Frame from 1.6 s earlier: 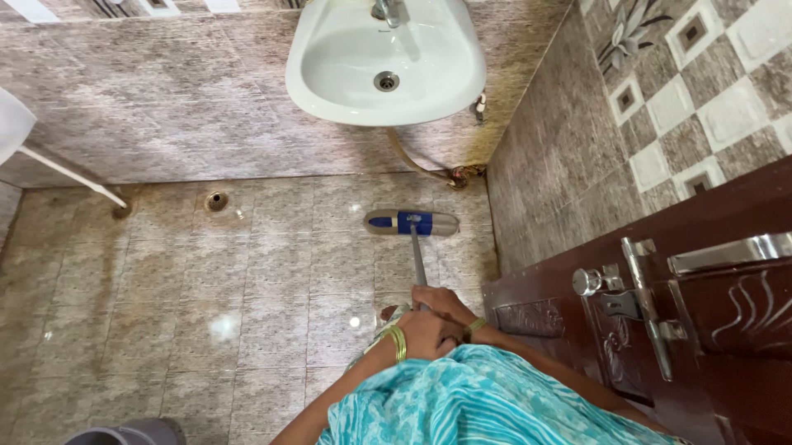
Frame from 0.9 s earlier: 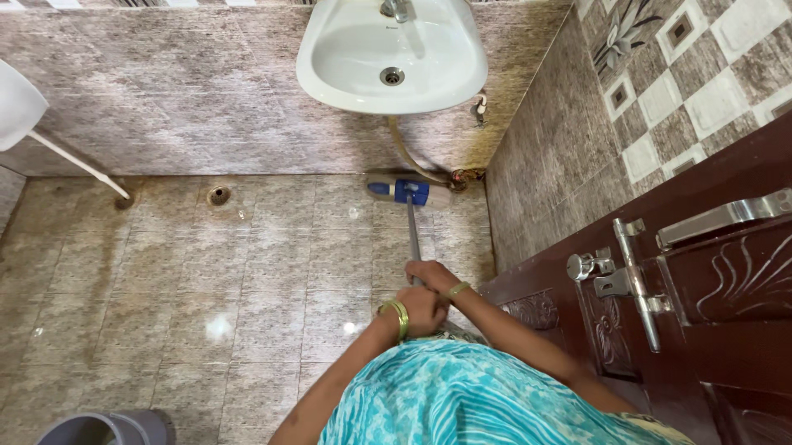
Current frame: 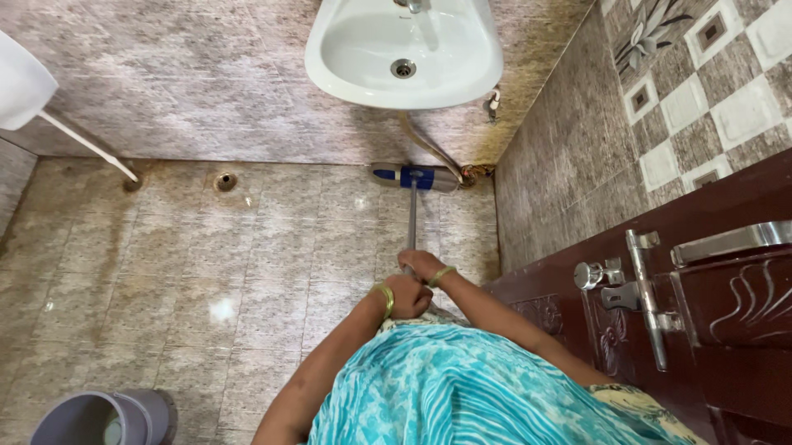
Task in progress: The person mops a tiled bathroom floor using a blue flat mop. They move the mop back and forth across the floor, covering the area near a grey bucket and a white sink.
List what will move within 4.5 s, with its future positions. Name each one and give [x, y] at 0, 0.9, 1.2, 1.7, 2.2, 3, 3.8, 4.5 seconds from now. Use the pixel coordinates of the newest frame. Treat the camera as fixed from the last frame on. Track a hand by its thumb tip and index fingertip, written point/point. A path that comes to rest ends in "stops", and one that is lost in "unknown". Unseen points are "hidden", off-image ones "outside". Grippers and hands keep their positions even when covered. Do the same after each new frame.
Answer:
blue flat mop with grey handle: [415, 182] [419, 198] [407, 170] [403, 201] [396, 200] [390, 209] [366, 168] [322, 234]
left hand: [428, 301]/[422, 302] [459, 307]/[459, 309] [434, 296]/[430, 298] [432, 320]/[428, 324] [438, 308]/[434, 311] [427, 313]/[420, 320] [410, 280]/[403, 285] [369, 347]/[374, 356]
right hand: [401, 257]/[404, 268] [427, 289]/[425, 282] [408, 268]/[408, 270] [397, 291]/[399, 295] [406, 280]/[408, 281] [391, 290]/[389, 290] [383, 259]/[377, 257] [355, 353]/[352, 338]

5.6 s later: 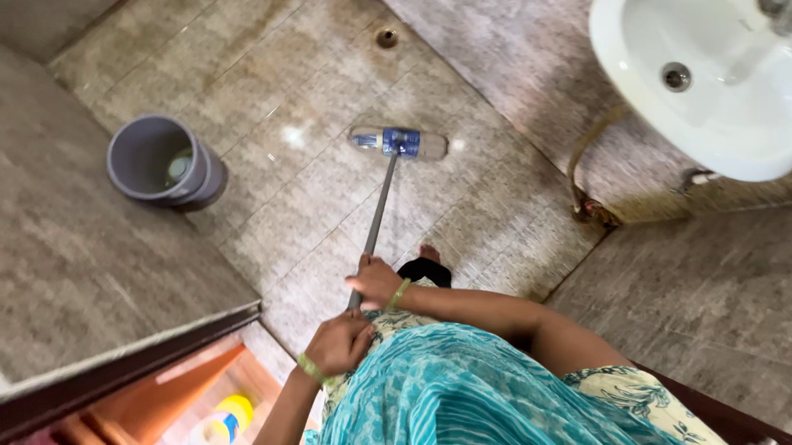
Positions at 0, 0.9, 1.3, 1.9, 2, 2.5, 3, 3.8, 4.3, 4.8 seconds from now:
blue flat mop with grey handle: [397, 147] [290, 128] [298, 151] [279, 161] [271, 138] [283, 166] [287, 188] [253, 193] [257, 185] [262, 181]
left hand: [370, 332]/[365, 339] [370, 263]/[368, 269] [371, 316]/[368, 322] [349, 297]/[348, 311] [347, 274]/[345, 285] [362, 313]/[361, 320] [377, 319]/[377, 318] [390, 299]/[392, 304] [385, 284]/[383, 284] [368, 295]/[368, 308]
right hand: [360, 301]/[359, 288] [346, 242]/[338, 241] [343, 294]/[343, 282] [325, 279]/[325, 274] [319, 253]/[326, 251] [339, 291]/[338, 287] [337, 291]/[342, 287] [349, 301]/[346, 279] [341, 276]/[339, 266] [342, 288]/[337, 278]

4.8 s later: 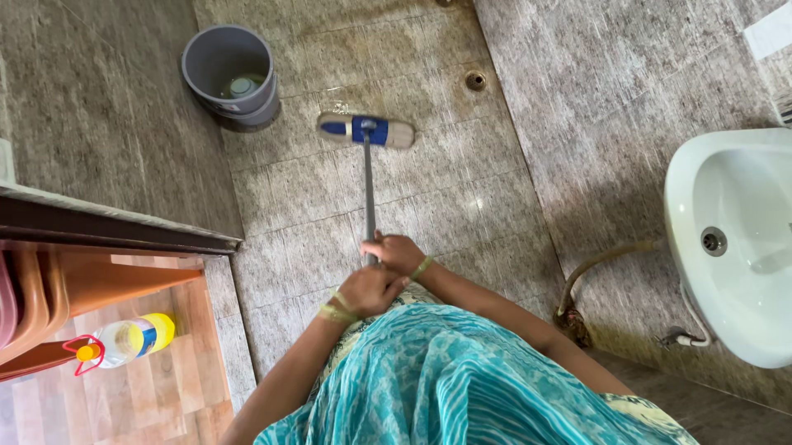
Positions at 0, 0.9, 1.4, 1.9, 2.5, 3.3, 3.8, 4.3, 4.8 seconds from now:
blue flat mop with grey handle: [368, 133] [353, 116] [359, 165] [357, 162] [361, 139] [360, 131] [363, 133] [365, 143] [365, 88]
left hand: [406, 282]/[394, 294] [405, 257]/[402, 256] [409, 306]/[400, 300] [419, 296]/[416, 291] [401, 281]/[396, 284] [389, 240]/[391, 232] [418, 260]/[406, 233] [434, 258]/[425, 251] [406, 245]/[406, 223]
right hand: [367, 264]/[366, 253] [373, 230]/[366, 222] [371, 272]/[366, 266] [376, 273]/[379, 262] [361, 275]/[359, 263] [369, 246]/[358, 221] [375, 259]/[366, 243] [389, 279]/[375, 266] [361, 236]/[353, 219]

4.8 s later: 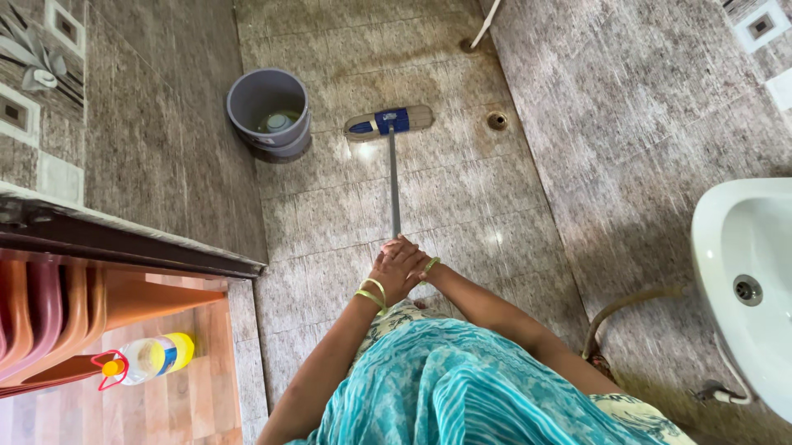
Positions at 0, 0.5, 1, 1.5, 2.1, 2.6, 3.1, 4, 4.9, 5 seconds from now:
blue flat mop with grey handle: [391, 125] [391, 193] [397, 130] [390, 164] [398, 142] [393, 139] [393, 182] [388, 164] [403, 129] [406, 129]
left hand: [422, 278]/[423, 256] [444, 328]/[430, 315] [413, 252]/[415, 247] [424, 298]/[421, 279] [427, 257]/[423, 249] [420, 274]/[413, 253] [448, 287]/[431, 284] [421, 285]/[412, 257] [416, 266]/[419, 246] [418, 272]/[418, 241]
right hand: [378, 265]/[371, 248] [393, 317]/[382, 303] [371, 258]/[367, 242] [383, 305]/[375, 287] [383, 262]/[378, 250] [379, 283]/[374, 272] [389, 306]/[382, 298] [373, 287]/[370, 279] [381, 254]/[374, 241] [382, 246]/[376, 234]

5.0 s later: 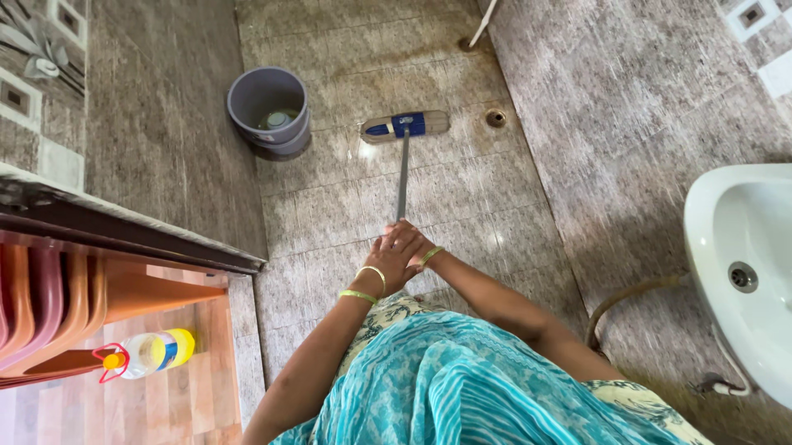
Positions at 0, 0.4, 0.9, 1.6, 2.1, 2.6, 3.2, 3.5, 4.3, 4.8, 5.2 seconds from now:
blue flat mop with grey handle: [407, 129] [399, 169] [403, 152] [400, 150] [403, 167] [413, 127] [401, 180] [412, 151] [409, 137] [405, 159] [418, 108]
left hand: [420, 270]/[419, 239] [434, 276]/[419, 268] [445, 241]/[435, 241] [429, 264]/[416, 255] [451, 259]/[437, 258] [419, 259]/[413, 231] [440, 289]/[427, 270] [462, 252]/[445, 243] [417, 247]/[398, 221] [454, 248]/[438, 243] [413, 260]/[413, 229]
right hand: [383, 245]/[378, 234] [383, 287]/[372, 279] [391, 262]/[381, 259] [381, 272]/[374, 261] [392, 282]/[380, 271] [384, 233]/[381, 225] [393, 307]/[380, 297] [399, 257]/[387, 252] [373, 265]/[363, 247] [396, 294]/[383, 288] [391, 215]/[391, 212]

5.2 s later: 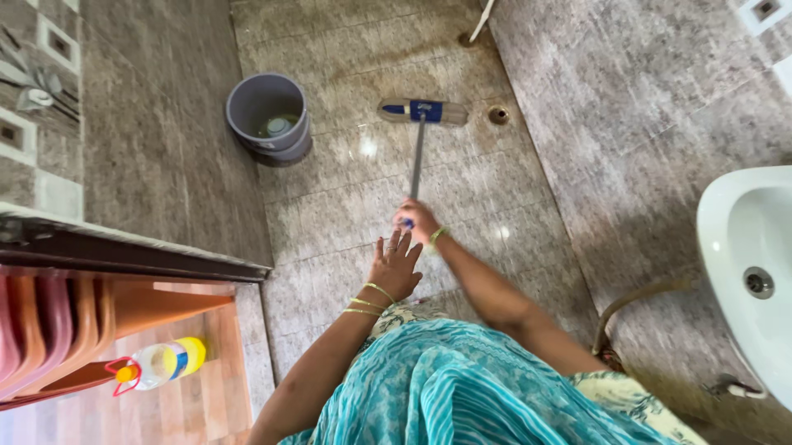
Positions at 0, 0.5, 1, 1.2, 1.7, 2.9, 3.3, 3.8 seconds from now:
blue flat mop with grey handle: [423, 116] [412, 164] [419, 159] [420, 130] [421, 138] [427, 123] [411, 180] [422, 135]
left hand: [419, 275]/[419, 243] [438, 283]/[426, 267] [467, 282]/[447, 266] [437, 258]/[433, 236] [417, 269]/[407, 244] [416, 256]/[405, 226] [440, 281]/[429, 261] [415, 224]/[409, 214]
right hand: [396, 226]/[396, 223] [385, 293]/[378, 285] [397, 277]/[388, 274] [386, 242]/[380, 239] [379, 272]/[370, 257] [388, 232]/[395, 236] [393, 302]/[385, 284] [374, 230]/[371, 216]

